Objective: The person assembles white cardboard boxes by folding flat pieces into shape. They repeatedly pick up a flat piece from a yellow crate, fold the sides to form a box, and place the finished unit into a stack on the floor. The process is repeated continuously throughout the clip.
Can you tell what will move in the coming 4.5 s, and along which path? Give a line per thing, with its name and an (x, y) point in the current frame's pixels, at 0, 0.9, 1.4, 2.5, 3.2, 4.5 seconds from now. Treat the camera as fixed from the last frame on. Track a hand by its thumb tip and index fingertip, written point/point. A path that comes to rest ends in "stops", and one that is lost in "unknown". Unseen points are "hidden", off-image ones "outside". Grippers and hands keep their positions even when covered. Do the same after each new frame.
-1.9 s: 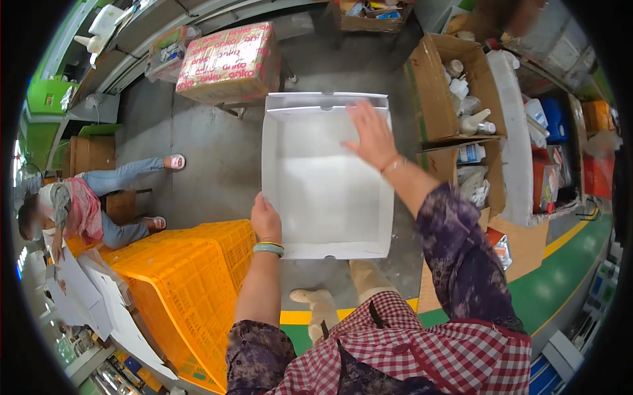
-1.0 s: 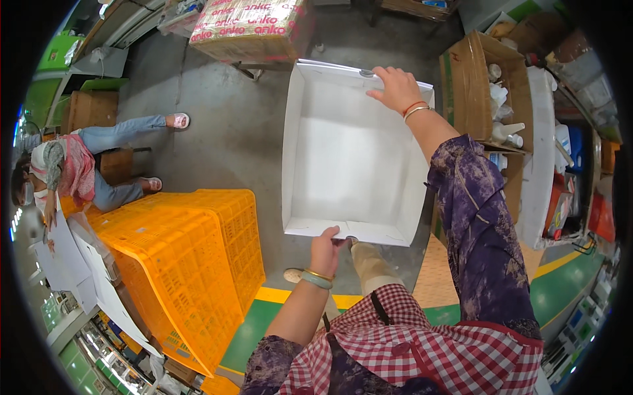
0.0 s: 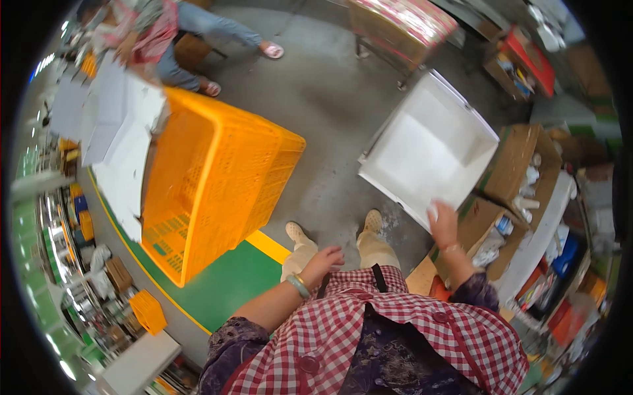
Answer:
white cardboard box blank: (127, 163) (113, 167) (120, 183) (95, 268) (104, 299) (130, 325)
left hand: (341, 254)/(341, 249) (144, 226)/(148, 221) (146, 289)/(150, 286) (125, 334)/(121, 332) (108, 356)/(108, 355) (157, 372)/(153, 374)
right hand: (429, 213)/(435, 202) (182, 177)/(182, 169) (215, 117)/(215, 92) (31, 176)/(29, 163) (77, 282)/(76, 269) (157, 352)/(149, 339)

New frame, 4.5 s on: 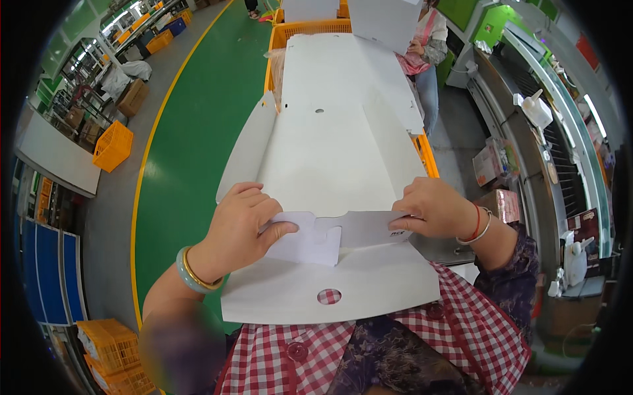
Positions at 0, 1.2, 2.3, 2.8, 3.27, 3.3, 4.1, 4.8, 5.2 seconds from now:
white cardboard box blank: (326, 173) (330, 168) (333, 174) (346, 173) (356, 155) (360, 150) (330, 124) (324, 123) (324, 129)
left hand: (292, 231)/(270, 224) (312, 204)/(300, 197) (318, 228)/(315, 218) (266, 245)/(277, 204) (279, 240)/(279, 234) (280, 237)/(278, 232) (294, 197)/(286, 199) (291, 200)/(286, 194) (306, 219)/(298, 212)
right hand: (393, 229)/(411, 219) (378, 201)/(388, 191) (378, 227)/(394, 214) (433, 228)/(423, 219) (435, 237)/(427, 221) (432, 234)/(427, 217) (374, 197)/(382, 192) (372, 202)/(377, 189) (365, 215)/(363, 203)

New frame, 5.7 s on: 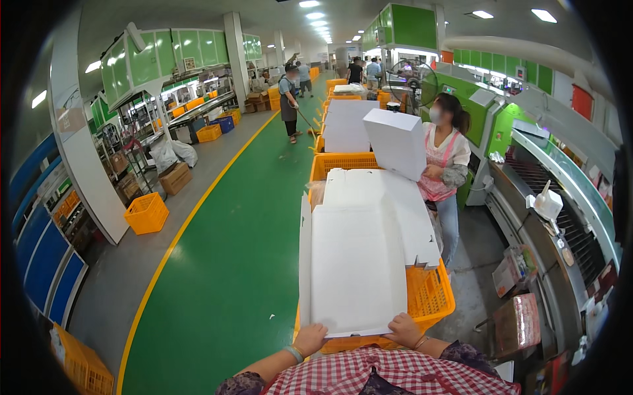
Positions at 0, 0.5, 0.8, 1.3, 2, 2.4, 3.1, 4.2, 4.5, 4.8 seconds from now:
white cardboard box blank: (354, 267) (360, 275) (360, 279) (359, 278) (357, 284) (357, 280) (360, 278) (337, 266) (334, 265) (375, 238)
left hand: (330, 339)/(323, 335) (325, 346)/(318, 340) (323, 346)/(318, 340) (318, 347)/(315, 341) (318, 348)/(314, 346) (314, 352)/(310, 351) (332, 348)/(330, 343) (339, 312)/(334, 286) (377, 294)/(375, 284) (331, 280)/(335, 273)
right hand: (386, 335)/(393, 331) (391, 346)/(398, 339) (391, 349)/(396, 341) (389, 349)/(393, 342) (393, 350)/(396, 343) (394, 348)/(397, 347) (387, 347)/(387, 344) (376, 314)/(378, 304) (369, 334)/(369, 326) (432, 296)/(431, 293)

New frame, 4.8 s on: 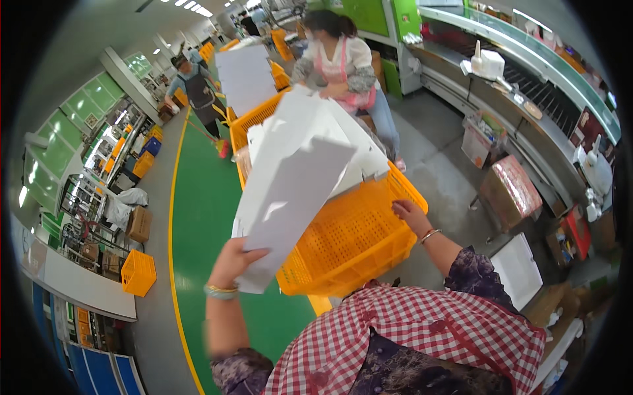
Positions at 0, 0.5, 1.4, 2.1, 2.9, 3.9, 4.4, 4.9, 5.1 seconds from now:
white cardboard box blank: (287, 188) (275, 244) (294, 310) (328, 290) (315, 292) (323, 299) (356, 284) (348, 286) (321, 285)
left hand: (267, 253)/(268, 244) (210, 315)/(205, 286) (214, 321)/(200, 306) (287, 312)/(283, 308) (297, 293)/(297, 283) (319, 305)/(318, 296) (298, 337)/(272, 280) (270, 312)/(256, 299) (233, 275)/(222, 266)
right hand: (393, 208)/(393, 204) (355, 116)/(327, 110) (325, 232)/(334, 216) (392, 268)/(377, 243) (335, 252)/(336, 239) (360, 296)/(368, 281) (367, 299)/(364, 270) (387, 270)/(391, 250) (365, 229)/(381, 216)

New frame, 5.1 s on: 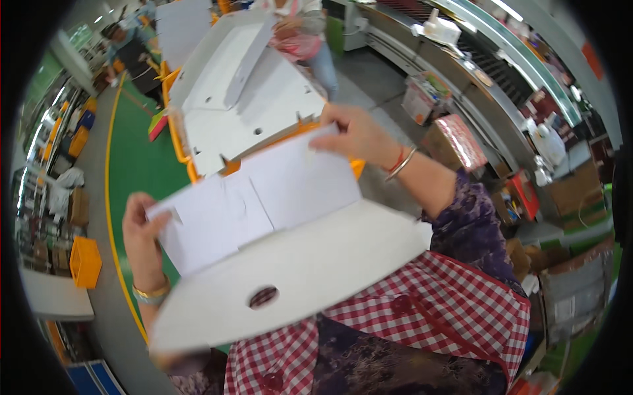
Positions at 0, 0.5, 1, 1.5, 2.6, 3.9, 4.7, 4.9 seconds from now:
white cardboard box blank: (267, 217) (232, 192) (236, 242) (216, 225) (250, 265) (269, 190) (268, 187) (264, 186)
left hand: (166, 217)/(154, 208) (140, 207)/(149, 192) (160, 244)/(160, 243) (197, 313)/(185, 293) (214, 260)/(203, 263) (269, 264)/(270, 261) stops
right hand: (314, 149)/(331, 137) (297, 129)/(297, 120) (325, 227)/(302, 166) (304, 192)/(304, 141) (316, 223)/(283, 186) (334, 229)/(330, 227) (333, 226)/(331, 218) (338, 227)/(337, 215)

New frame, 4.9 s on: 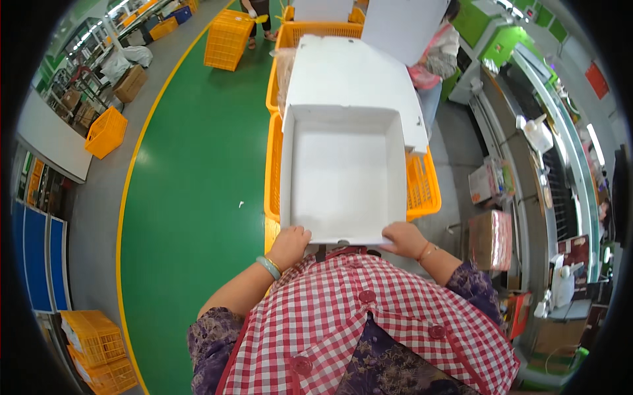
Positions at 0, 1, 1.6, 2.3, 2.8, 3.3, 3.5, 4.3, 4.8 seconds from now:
white cardboard box blank: (343, 176) (344, 172) (341, 173) (337, 172) (346, 176) (342, 172) (344, 166) (336, 171) (317, 158)
left hand: (303, 242)/(304, 240) (306, 242)/(301, 240) (305, 244)/(300, 243) (303, 250)/(299, 248) (306, 249)/(300, 248) (309, 245)/(305, 246) (312, 240)/(308, 241) (310, 247)/(306, 246) (344, 234)/(339, 225)
right hand: (382, 248)/(386, 238) (389, 240)/(389, 238) (388, 242)/(391, 240) (385, 242)/(383, 235) (388, 242)/(387, 240) (391, 242)/(393, 240) (391, 237)/(393, 234) (387, 239)/(390, 237) (360, 231)/(359, 226)

